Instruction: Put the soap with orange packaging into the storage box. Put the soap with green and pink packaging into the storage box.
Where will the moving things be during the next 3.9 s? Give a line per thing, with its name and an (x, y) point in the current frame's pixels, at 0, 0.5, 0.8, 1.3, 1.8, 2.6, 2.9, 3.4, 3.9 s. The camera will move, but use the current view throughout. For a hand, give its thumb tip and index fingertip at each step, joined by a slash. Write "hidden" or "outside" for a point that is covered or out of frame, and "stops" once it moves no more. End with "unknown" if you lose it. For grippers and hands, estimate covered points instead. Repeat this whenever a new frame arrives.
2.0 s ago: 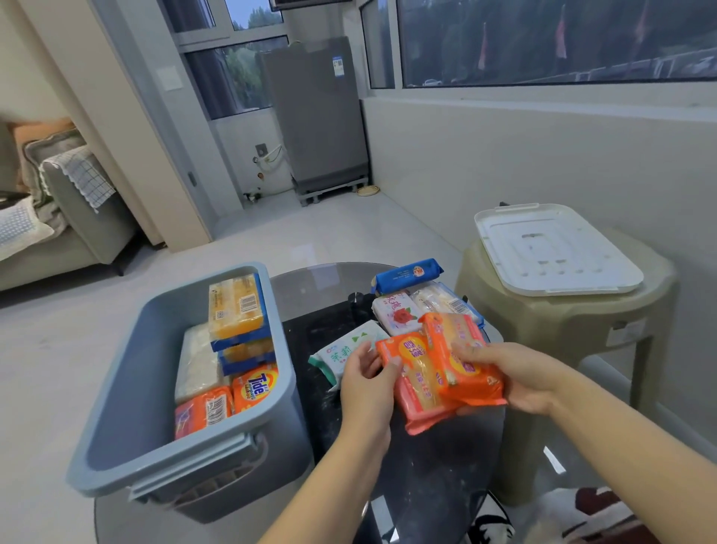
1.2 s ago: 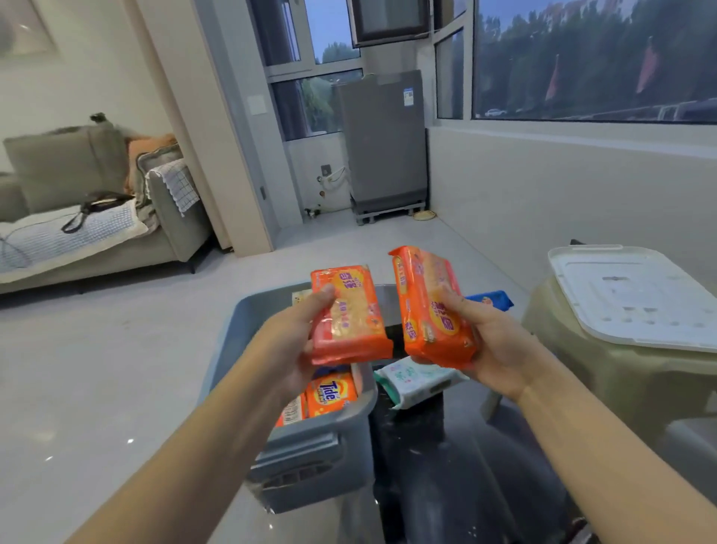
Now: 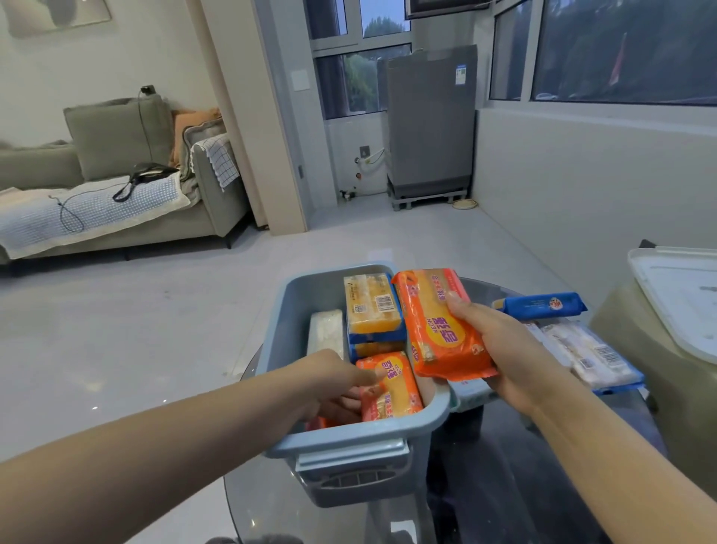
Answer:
orange packaged soap bar: (443, 323) (415, 336) (388, 355) (389, 377) stops
green and white packaged soap bar: (470, 391) (470, 391) (470, 391) (470, 391) (470, 391) (483, 370) (477, 377) (546, 354) (642, 373)
pink and white packaged soap bar: (547, 343) (547, 343) (547, 343) (547, 343) (547, 343) (547, 343) (547, 343) (547, 343) (529, 345)
left hand: (389, 371)/(371, 391) (380, 291)/(392, 330) (377, 330)/(379, 345) (383, 367)/(372, 377) (380, 314)/(359, 299) (480, 371)/(444, 347) (469, 377)/(425, 361) (524, 358)/(499, 338) (554, 331)/(491, 342)
right hand: (442, 296)/(434, 306) (428, 296)/(428, 284) (400, 323)/(398, 308) (401, 355)/(404, 314) (424, 349)/(420, 319) (528, 367)/(522, 352) (507, 365)/(507, 371) (555, 349)/(571, 330) (657, 337)/(684, 318)

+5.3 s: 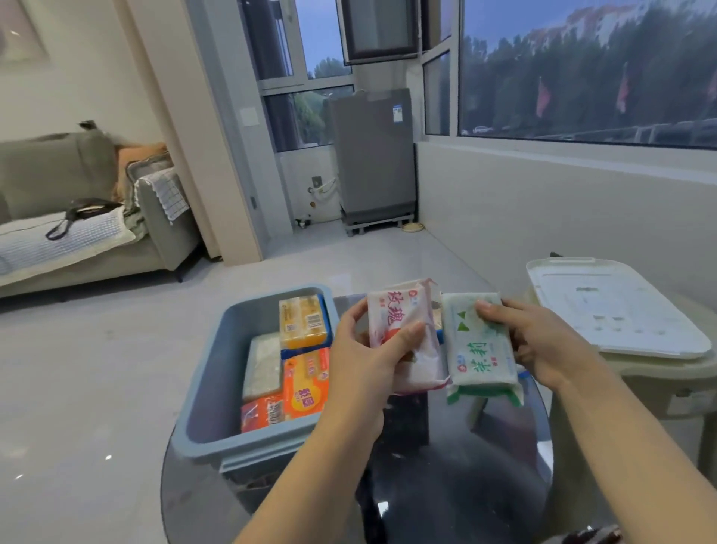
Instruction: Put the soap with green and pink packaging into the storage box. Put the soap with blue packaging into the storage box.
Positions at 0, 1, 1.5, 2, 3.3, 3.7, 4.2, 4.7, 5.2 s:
green and white packaged soap bar: (478, 344) (338, 342) (341, 346) (300, 330) (250, 333) stops
pink and white packaged soap bar: (406, 337) (265, 343) (263, 352) (255, 374) stops
left hand: (423, 324)/(376, 296) (263, 330)/(242, 304) (256, 319)/(236, 304) (274, 310)/(285, 308) (237, 332)/(228, 324) (234, 328)/(223, 321) (328, 289)/(331, 288) (448, 291)/(443, 298) (464, 326)/(435, 314)
right hand: (475, 306)/(469, 307) (330, 307)/(326, 315) (332, 309)/(328, 318) (298, 293)/(300, 300) (247, 348)/(260, 311) (253, 335)/(261, 315) (361, 302)/(355, 295) (484, 321)/(485, 319) (470, 352)/(499, 354)

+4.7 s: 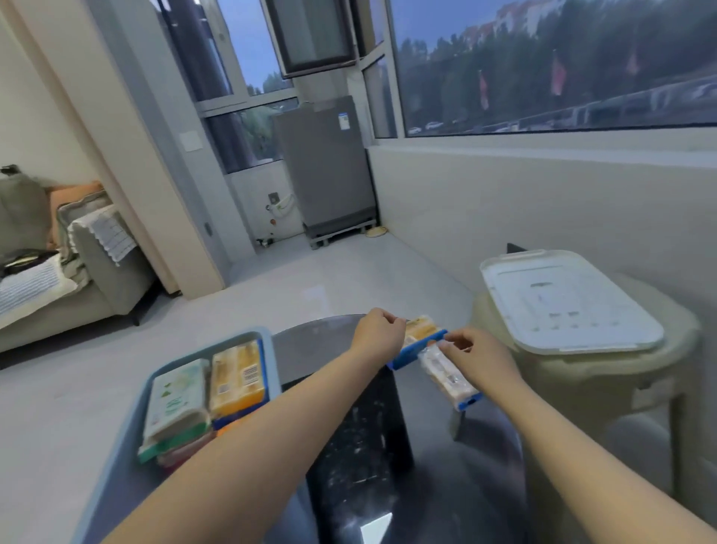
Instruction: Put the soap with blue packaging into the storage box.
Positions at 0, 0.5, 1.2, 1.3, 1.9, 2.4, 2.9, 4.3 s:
yellow soap bar in blue wrapper: (416, 338) (418, 336) (408, 342) (402, 325) (224, 402) (161, 484) (180, 493) hidden
white soap bar in blue wrapper: (449, 375) (448, 370) (461, 354) (460, 338) (347, 373) (274, 406) (278, 412) (200, 474)
left hand: (399, 314)/(396, 322) (426, 344)/(396, 333) (419, 331)/(394, 333) (411, 310)/(388, 315) (207, 375)/(230, 384) (155, 444)/(162, 405) (180, 476)/(184, 431) (147, 479)/(127, 443)
right hand: (441, 342)/(443, 338) (434, 373)/(464, 369) (443, 347)/(459, 348) (443, 333)/(453, 332) (324, 370)/(332, 366) (226, 418)/(255, 393) (230, 421)/(261, 396) (151, 488)/(189, 467)

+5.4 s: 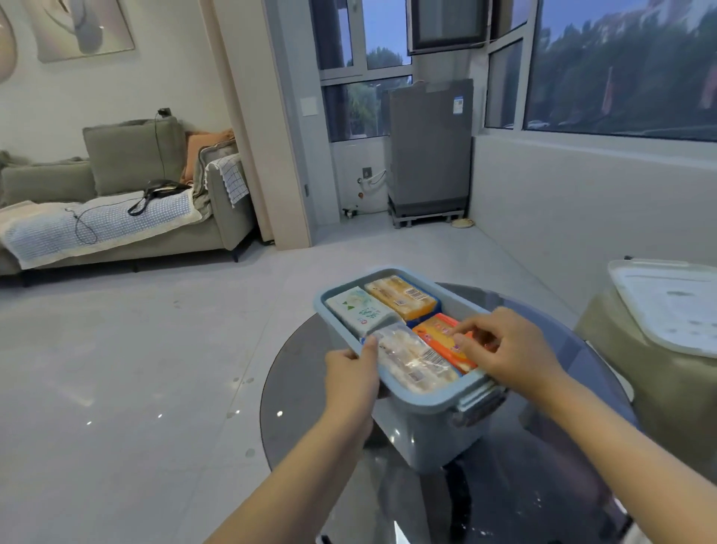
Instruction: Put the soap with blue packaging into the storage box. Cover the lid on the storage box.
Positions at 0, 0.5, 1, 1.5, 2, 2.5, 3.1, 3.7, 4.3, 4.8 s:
blue plastic storage box: (412, 366) (435, 355) (441, 326) stops
white plastic box lid with handle: (674, 305) (674, 305) (674, 305) (674, 305) (674, 305) (713, 289) (613, 213) (457, 274) (436, 282) (440, 295)
left hand: (373, 336)/(376, 353) (372, 309)/(377, 322) (417, 308)/(413, 317) (472, 305)/(470, 319) (607, 335)/(618, 345) (626, 320)/(635, 327) (533, 207)/(511, 197) (361, 238)/(366, 252) (350, 282)/(358, 292) (356, 296)/(364, 288)
right hand: (453, 337)/(453, 341) (495, 347)/(538, 321) (517, 292)/(506, 277) (540, 285)/(538, 278) (653, 337)/(658, 327) (676, 301)/(683, 306) outside/(715, 209) (580, 218)/(565, 228) (516, 256)/(509, 242) (513, 282)/(509, 280)

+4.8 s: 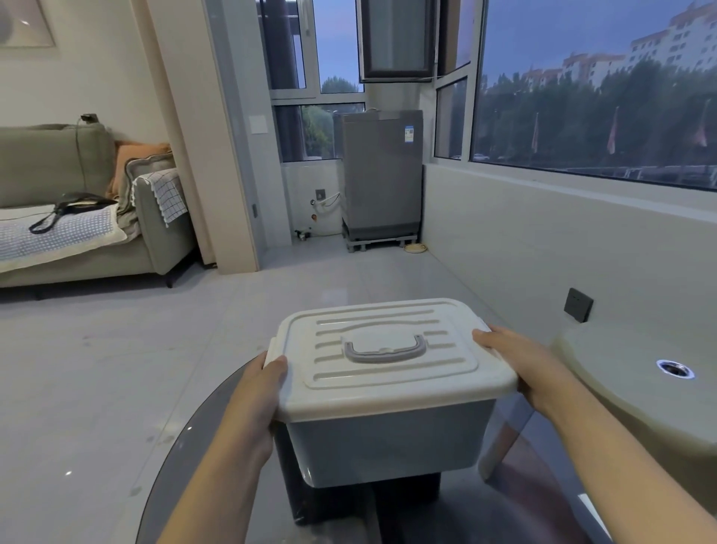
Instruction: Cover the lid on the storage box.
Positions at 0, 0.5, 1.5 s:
left hand: (281, 360)/(292, 347) (287, 358)/(277, 354) (284, 344)/(281, 338)
right hand: (473, 337)/(467, 331) (471, 335)/(478, 343) (479, 325)/(497, 309)

